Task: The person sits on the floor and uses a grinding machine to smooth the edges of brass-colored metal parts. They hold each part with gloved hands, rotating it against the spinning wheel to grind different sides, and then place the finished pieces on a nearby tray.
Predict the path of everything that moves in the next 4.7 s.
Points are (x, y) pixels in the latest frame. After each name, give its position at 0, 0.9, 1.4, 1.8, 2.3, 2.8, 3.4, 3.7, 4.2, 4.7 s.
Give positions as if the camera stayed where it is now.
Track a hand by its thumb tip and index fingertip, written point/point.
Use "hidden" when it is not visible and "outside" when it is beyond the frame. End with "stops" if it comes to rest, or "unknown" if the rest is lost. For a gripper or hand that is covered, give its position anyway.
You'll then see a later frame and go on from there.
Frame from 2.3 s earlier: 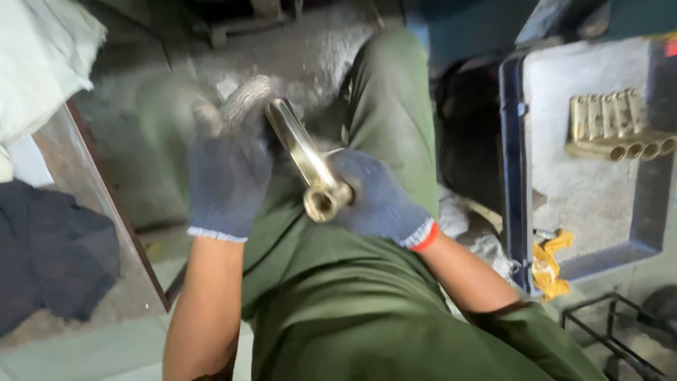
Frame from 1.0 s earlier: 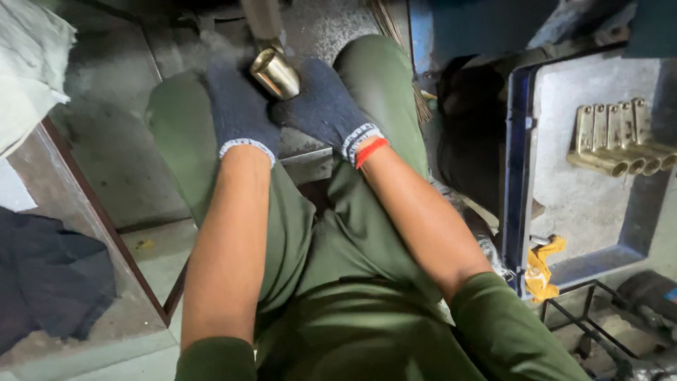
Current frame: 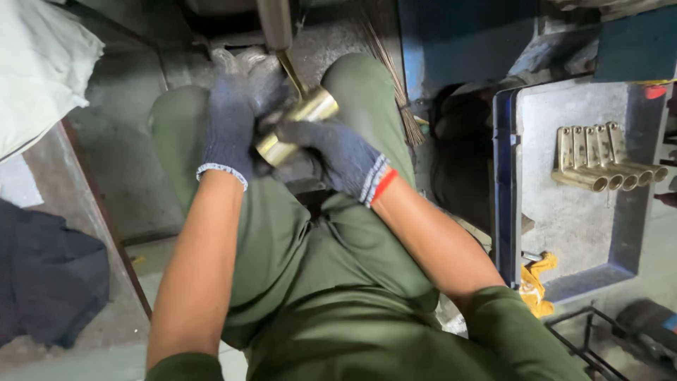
brass faucet body: (297, 116) (289, 107) (330, 191) (288, 98) (287, 90) (278, 83) (326, 213) (318, 206) (339, 218) (350, 226)
left hand: (270, 75)/(268, 85) (226, 64)/(258, 78) (270, 168)/(276, 149) (244, 56)/(267, 60) (231, 45)/(273, 38) (227, 52)/(260, 57) (155, 243)/(222, 205) (150, 245)/(217, 202) (256, 263)/(242, 233) (221, 275)/(254, 225)
right hand: (288, 130)/(272, 131) (270, 120)/(261, 122) (324, 255)/(313, 213) (274, 125)/(280, 121) (272, 118)/(279, 106) (265, 111)/(267, 107) (346, 214)/(350, 176) (338, 206)/(342, 172) (353, 207)/(347, 185) (355, 223)/(353, 191)

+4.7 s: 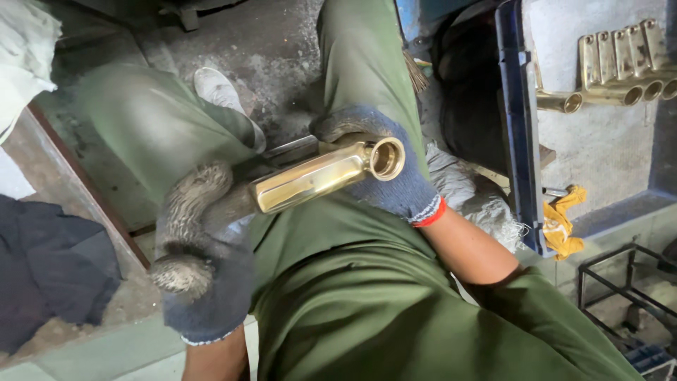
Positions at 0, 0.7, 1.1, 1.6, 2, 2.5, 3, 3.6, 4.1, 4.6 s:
brass faucet body: (333, 173) (328, 165) (322, 174) (366, 155) (372, 151) (366, 146) (368, 145) (347, 145) (261, 61) (253, 27)
left hand: (179, 229)/(220, 179) (145, 248)/(211, 165) (159, 159)/(212, 116) (253, 91)/(303, 64) (237, 75)/(315, 50) (217, 81)/(296, 52) (216, 84)/(280, 49) (180, 92)/(264, 51) (174, 9)/outside outside
right hand: (346, 173)/(341, 138) (333, 200)/(332, 151) (325, 217)/(327, 164) (333, 204)/(349, 160) (346, 199)/(363, 156) (334, 207)/(354, 155) (339, 215)/(355, 152) (324, 213)/(339, 166) (254, 111)/(263, 102) (244, 62)/(246, 55)

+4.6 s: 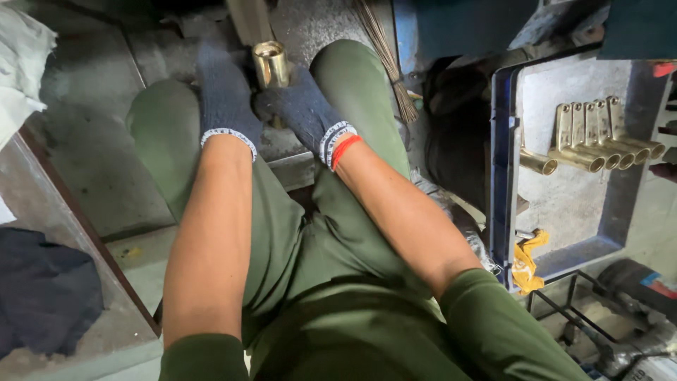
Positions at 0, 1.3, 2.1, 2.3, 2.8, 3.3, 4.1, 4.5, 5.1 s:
brass faucet body: (271, 66) (259, 40) (280, 117) (289, 141) (250, 45) (268, 52) (320, 199) (241, 72) (315, 165)
left hand: (209, 28)/(258, 26) (136, 91)/(184, 66) (119, 182)/(165, 137) (126, 217)/(171, 168) (138, 95)/(179, 65) (134, 103)/(182, 81) (181, 134)/(209, 101) (221, 57)/(233, 60) (224, 129)/(233, 116)
right hand: (259, 100)/(261, 92) (274, 64)/(282, 53) (289, 121)/(298, 89) (301, 144)/(308, 111) (271, 60)/(276, 27) (278, 81)/(287, 69) (327, 228)/(294, 201) (228, 74)/(214, 77) (306, 203)/(291, 176)

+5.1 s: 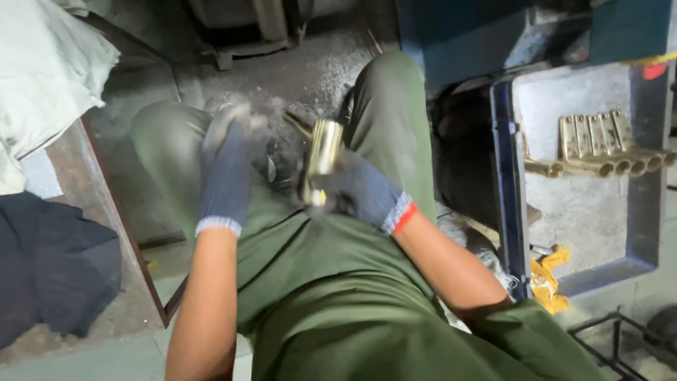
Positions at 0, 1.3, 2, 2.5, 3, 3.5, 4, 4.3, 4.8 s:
brass faucet body: (322, 151) (274, 61) (253, 71) (247, 79) (248, 80) (256, 76) (266, 76) (253, 71) (263, 136)
left hand: (245, 117)/(254, 110) (261, 94)/(264, 87) (223, 80)/(233, 79) (223, 81)/(241, 83) (216, 73)/(236, 78) (226, 72)/(244, 78) (235, 74)/(249, 78) (226, 81)/(239, 88) (231, 144)/(229, 127)
right hand: (312, 184)/(300, 164) (323, 40)/(315, 50) (299, 60)/(290, 73) (288, 77)/(283, 83) (290, 77)/(287, 77) (298, 65)/(292, 92) (309, 70)/(304, 90) (295, 62)/(289, 84) (314, 97)/(303, 104)

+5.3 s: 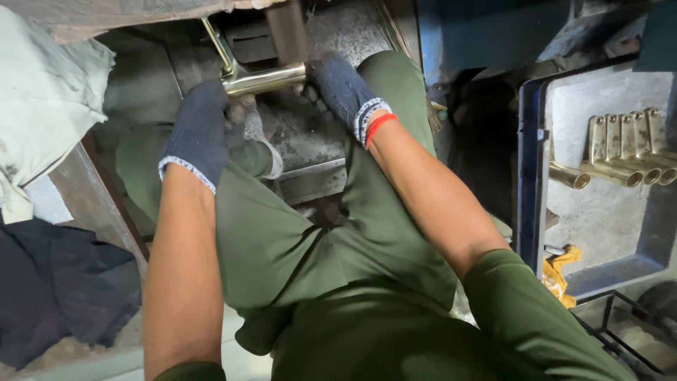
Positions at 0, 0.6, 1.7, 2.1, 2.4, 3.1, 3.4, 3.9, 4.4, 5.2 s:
brass faucet body: (257, 79) (301, 191) (292, 170) (267, 70) (330, 54) (294, 68) (310, 65) (292, 69) (282, 69) (288, 64)
left hand: (221, 90)/(237, 98) (262, 210)/(278, 214) (258, 215)/(254, 193) (230, 102)/(226, 85) (289, 75)/(291, 69) (255, 91)/(260, 109) (267, 77)/(271, 90) (214, 52)/(222, 78) (181, 47)/(225, 61) (209, 48)/(229, 60)
right hand: (306, 73)/(303, 95) (369, 170)/(358, 169) (345, 168)/(338, 156) (310, 71)/(308, 78) (369, 48)/(361, 47) (340, 52)/(334, 52) (365, 58)/(351, 59) (348, 57)/(334, 61) (333, 54)/(334, 66) (337, 52)/(330, 76)

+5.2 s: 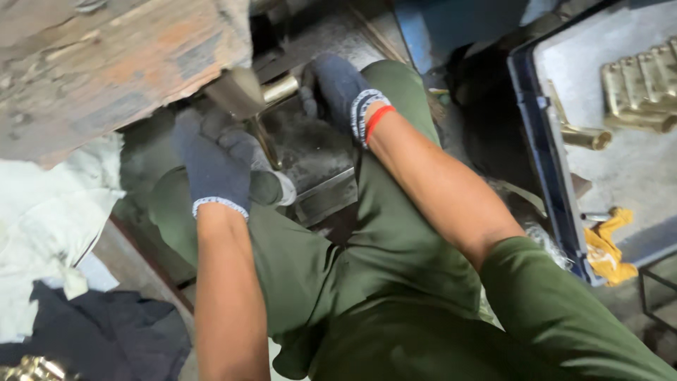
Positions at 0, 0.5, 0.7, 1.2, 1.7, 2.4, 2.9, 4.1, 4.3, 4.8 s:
brass faucet body: (264, 99) (256, 196) (298, 270) (335, 294) (315, 250) (244, 147) (239, 126) (289, 99) (240, 126) (240, 127)
left hand: (189, 107)/(209, 113) (193, 250)/(212, 242) (223, 366)/(236, 308) outside/(269, 349) (270, 293)/(261, 290) (224, 189)/(215, 178) (200, 148)/(202, 144) (251, 119)/(261, 133) (205, 144)/(206, 152) (157, 140)/(189, 137)
right hand: (309, 74)/(308, 98) (321, 170)/(315, 175) (374, 231)/(358, 226) (406, 269)/(403, 262) (391, 242)/(379, 232) (297, 136)/(285, 128) (287, 109)/(284, 114) (333, 79)/(331, 90) (293, 87)/(289, 102) (299, 74)/(292, 85)

